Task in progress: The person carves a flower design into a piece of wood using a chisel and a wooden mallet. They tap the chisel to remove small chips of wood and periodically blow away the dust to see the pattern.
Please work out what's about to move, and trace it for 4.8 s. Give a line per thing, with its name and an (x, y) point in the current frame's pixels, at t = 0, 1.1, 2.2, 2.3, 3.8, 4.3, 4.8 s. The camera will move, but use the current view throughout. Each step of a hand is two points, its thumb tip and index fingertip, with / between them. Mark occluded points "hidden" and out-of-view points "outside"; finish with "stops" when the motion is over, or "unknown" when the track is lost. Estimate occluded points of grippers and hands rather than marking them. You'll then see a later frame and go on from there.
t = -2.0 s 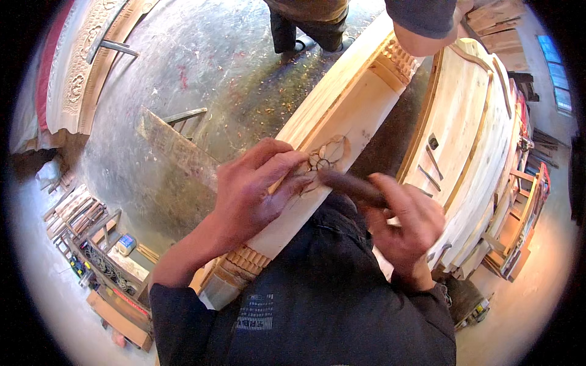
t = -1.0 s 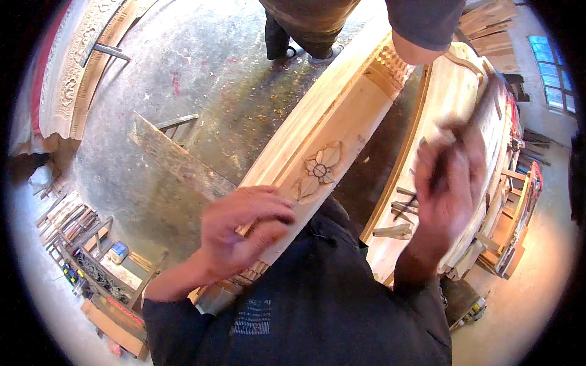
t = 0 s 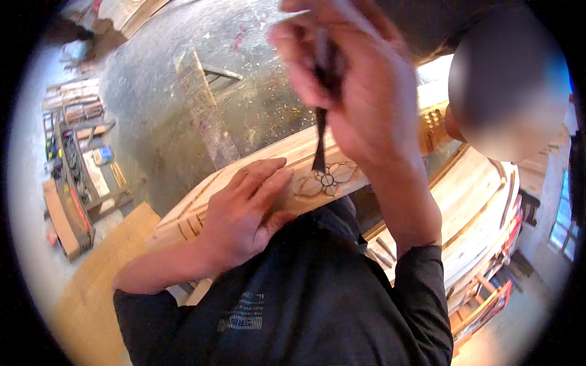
flat chisel with dark wooden handle: (323, 91) (277, 99) (276, 111) (276, 111) (267, 123) (270, 115) (279, 109)
left hand: (288, 217)/(290, 170) (282, 159)/(281, 149) (288, 129)/(288, 126) (289, 128)/(290, 126) (280, 123)/(275, 119) (288, 120)/(283, 124) (288, 127)/(280, 116)
right hand: outside/(268, 25) outside/(223, 34) (225, 9)/(226, 40) (226, 9)/(228, 40) (195, 33)/(211, 62) (203, 24)/(215, 59) (227, 5)/(230, 39)

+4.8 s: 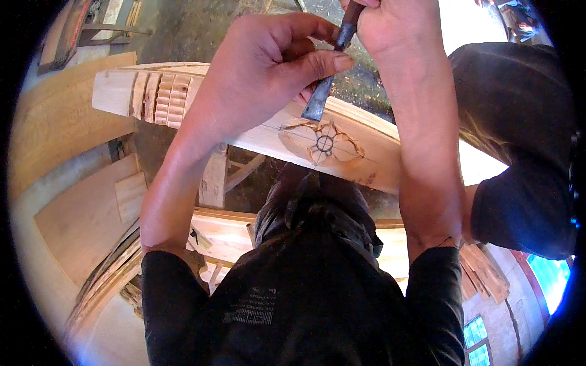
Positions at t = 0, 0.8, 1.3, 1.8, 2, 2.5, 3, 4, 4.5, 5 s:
flat chisel with dark wooden handle: (344, 38) (331, 36) (330, 35) (331, 39) (338, 40) (360, 26) (377, 21) (298, 27) stops
left hand: (338, 61)/(335, 46) (330, 62)/(324, 45) (333, 57)/(326, 44) (327, 60)/(321, 48) (331, 61)/(328, 49) (286, 132)/(296, 111) (227, 52)/(239, 30) (301, 51)/(295, 48) (297, 44)/(291, 38) (294, 43)/(289, 40)

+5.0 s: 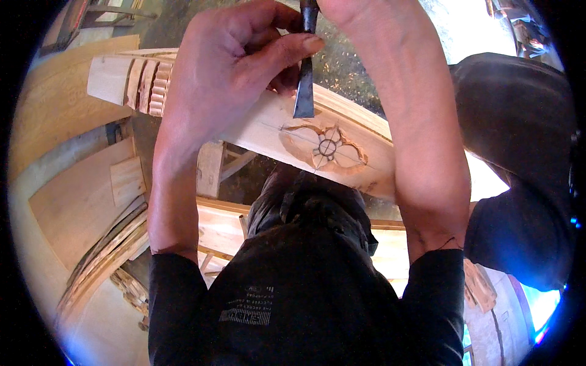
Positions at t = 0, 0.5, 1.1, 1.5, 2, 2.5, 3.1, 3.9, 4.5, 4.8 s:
flat chisel with dark wooden handle: (309, 20) (300, 19) (327, 26) (318, 24) (306, 17) (304, 23) (312, 20) (298, 21) (365, 31) (365, 33)
left hand: (305, 37)/(299, 32) (311, 34)/(301, 22) (319, 51)/(310, 33) (313, 48)/(304, 34) (313, 34)/(301, 20) (311, 39)/(298, 24) (307, 42)/(298, 35) (308, 45)/(291, 39) (319, 54)/(319, 59) (356, 68)/(340, 76)

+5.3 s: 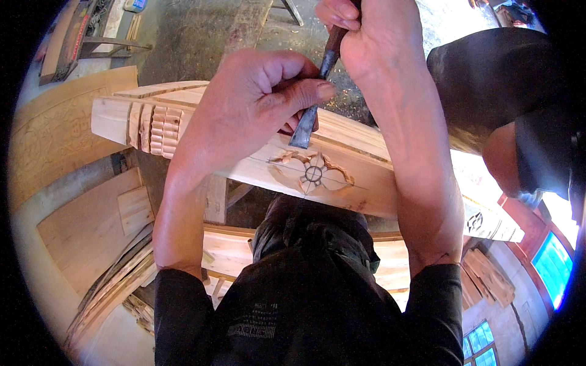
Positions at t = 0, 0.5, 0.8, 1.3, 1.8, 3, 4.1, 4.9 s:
flat chisel with dark wooden handle: (330, 60) (326, 61) (322, 61) (321, 61) (343, 57) (331, 70) (343, 74) (352, 75)
left hand: (325, 88)/(313, 98) (325, 81)/(314, 86) (325, 82)/(313, 84) (323, 82)/(306, 90) (327, 84)/(321, 88) (327, 98)/(319, 87) (330, 107)/(324, 93) (331, 113)/(326, 99)

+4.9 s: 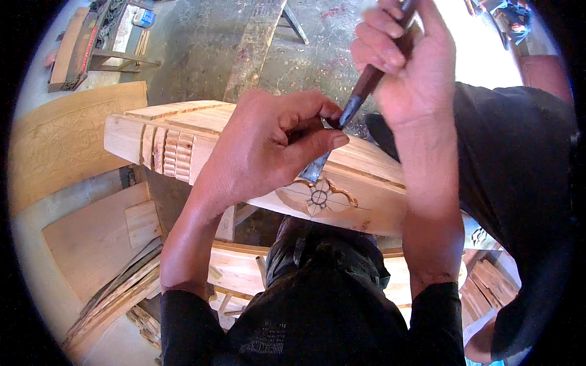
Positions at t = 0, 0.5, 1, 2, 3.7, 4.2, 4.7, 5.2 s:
flat chisel with dark wooden handle: (353, 103) (359, 104) (358, 105) (347, 109) (352, 107) (372, 104) (326, 84) (306, 87)
left hand: (334, 139)/(330, 126) (334, 143)/(335, 124) (337, 140)/(331, 126) (330, 136)/(323, 132) (326, 142)/(323, 134) (320, 107)/(327, 113) (313, 124)/(317, 112) (309, 127)/(307, 115)
right hand: outside/(406, 16) outside/(412, 25) outside/(405, 19) outside/(384, 22) outside/(399, 31) (429, 21)/(429, 50) outside outside

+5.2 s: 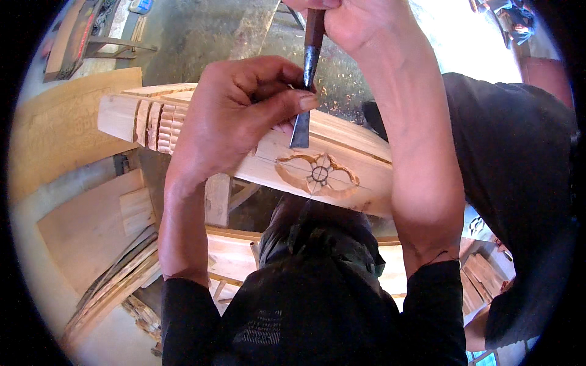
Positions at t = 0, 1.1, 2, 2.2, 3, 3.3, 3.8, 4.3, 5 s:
flat chisel with dark wooden handle: (311, 58) (308, 63) (304, 64) (315, 64) (347, 68) (347, 67) (346, 67) (338, 69) (285, 60)
left hand: (313, 99)/(310, 88) (310, 90)/(305, 79) (303, 95)/(294, 92) (306, 83)/(305, 86) (318, 120)/(314, 108) (319, 118)/(315, 107) (318, 119)/(312, 108) (314, 112)/(310, 107) (289, 107)/(282, 93)

